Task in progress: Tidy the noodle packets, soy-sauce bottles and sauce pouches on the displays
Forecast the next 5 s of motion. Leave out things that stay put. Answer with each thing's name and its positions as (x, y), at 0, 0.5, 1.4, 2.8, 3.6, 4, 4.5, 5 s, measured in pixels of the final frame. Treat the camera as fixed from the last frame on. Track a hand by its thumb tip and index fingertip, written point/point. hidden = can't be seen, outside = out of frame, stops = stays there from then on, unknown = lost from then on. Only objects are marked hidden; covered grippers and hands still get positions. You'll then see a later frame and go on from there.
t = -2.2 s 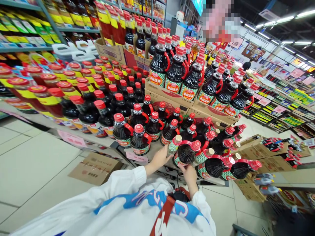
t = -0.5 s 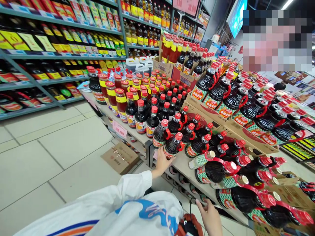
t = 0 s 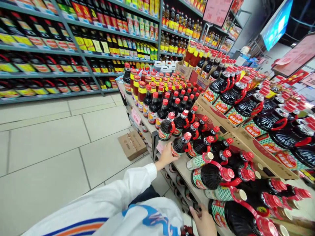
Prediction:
left hand: (179, 156)/(174, 141) (172, 160)/(178, 146) (170, 119)/(173, 112) (177, 122)/(178, 122) (185, 117)/(187, 115) (183, 116)/(187, 117) (183, 116)/(187, 117) (181, 115)/(190, 114)
right hand: (193, 205)/(193, 206) (195, 198)/(195, 195) (188, 133)/(191, 139) (187, 130)/(188, 134) (193, 123)/(198, 123) (192, 126)/(196, 124) (209, 140)/(209, 138) (207, 140)/(209, 136)

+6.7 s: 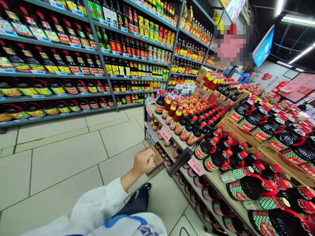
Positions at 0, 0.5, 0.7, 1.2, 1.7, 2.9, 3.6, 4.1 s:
left hand: (150, 154)/(153, 160) (110, 124)/(113, 129) (89, 109)/(93, 113) (127, 104)/(127, 106) (146, 104)/(146, 106) (192, 123)/(195, 121) (192, 122)/(195, 120) (192, 120)/(195, 119)

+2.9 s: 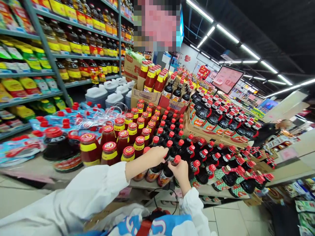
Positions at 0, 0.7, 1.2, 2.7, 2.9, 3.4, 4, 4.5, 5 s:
slim red-capped soy-sauce bottle: (168, 172) (168, 173) (169, 168) (170, 167) (170, 167) (170, 167) (170, 167) (171, 165) (173, 168)
slim red-capped soy-sauce bottle: (155, 170) (155, 169) (155, 169) (156, 167) (156, 167) (156, 167) (156, 167) (158, 163) (158, 164)
left hand: (162, 161)/(165, 155) (163, 161)/(165, 153) (162, 158)/(164, 154) (171, 146)/(173, 143) (172, 148)/(171, 142) (169, 148)/(171, 145) (171, 146)/(172, 138) (161, 167)/(158, 156) (165, 160)/(161, 156)
right hand: (170, 162)/(173, 168) (166, 168)/(172, 165) (169, 162)/(174, 161) (176, 145)/(181, 142) (176, 146)/(181, 142) (176, 146)/(181, 142) (183, 152)/(187, 142) (164, 171)/(174, 161) (167, 172)/(177, 163)

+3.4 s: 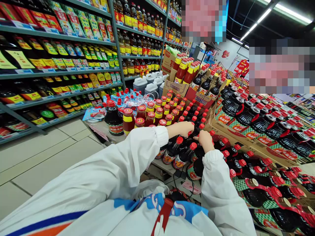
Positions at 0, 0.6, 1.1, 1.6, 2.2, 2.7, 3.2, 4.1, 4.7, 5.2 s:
slim red-capped soy-sauce bottle: (184, 156) (184, 156) (185, 155) (187, 159) (191, 159) (188, 158) stops
slim red-capped soy-sauce bottle: (172, 151) (172, 151) (174, 149) (174, 150) (179, 152) (176, 153) stops
left hand: (186, 137)/(189, 135) (188, 134)/(191, 126) (176, 152)/(175, 142) (181, 148)/(178, 143) (184, 152)/(181, 144) (162, 129)/(161, 127) (121, 135)/(126, 134) (76, 121)/(83, 120) (173, 122)/(178, 123) (176, 129)/(177, 126)
right hand: (194, 138)/(200, 136) (199, 144)/(206, 136) (178, 159)/(189, 153) (180, 160)/(192, 156) (188, 154)/(197, 152) (185, 153)/(196, 152) (168, 143)/(182, 136) (161, 129)/(169, 137) (194, 146)/(202, 145) (206, 141)/(214, 140)

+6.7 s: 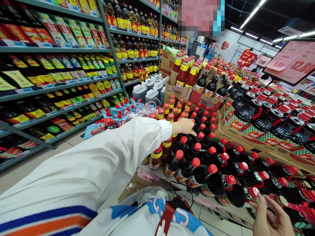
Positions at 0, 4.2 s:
left hand: (195, 134)/(188, 127) (131, 135)/(139, 107)

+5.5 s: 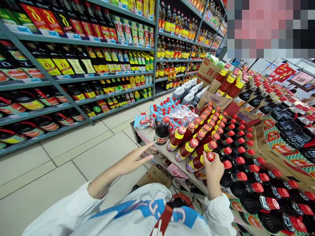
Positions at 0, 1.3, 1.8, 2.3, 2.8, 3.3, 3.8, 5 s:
red sauce jar with yellow label: (200, 162) (192, 160) stops
red sauce jar with yellow label: (176, 139) (176, 139) (175, 139) (178, 143) (180, 146) stops
red sauce jar with yellow label: (188, 133) (188, 133) (188, 133) (188, 133) (188, 133) (186, 134) (184, 135) (185, 139)
left hand: (153, 155)/(158, 142) (178, 162)/(182, 156) (160, 156)/(164, 154) (132, 159)/(138, 159) (128, 156)/(135, 158) (129, 164)/(135, 165) (139, 178)/(146, 178) (168, 111)/(172, 111)
right hand: (205, 152)/(211, 155) (192, 145)/(200, 146) (174, 131)/(185, 131) (177, 134)/(185, 132) (181, 140)/(188, 135) (192, 129)/(190, 121) (186, 125)/(193, 124) (187, 123)/(194, 126)

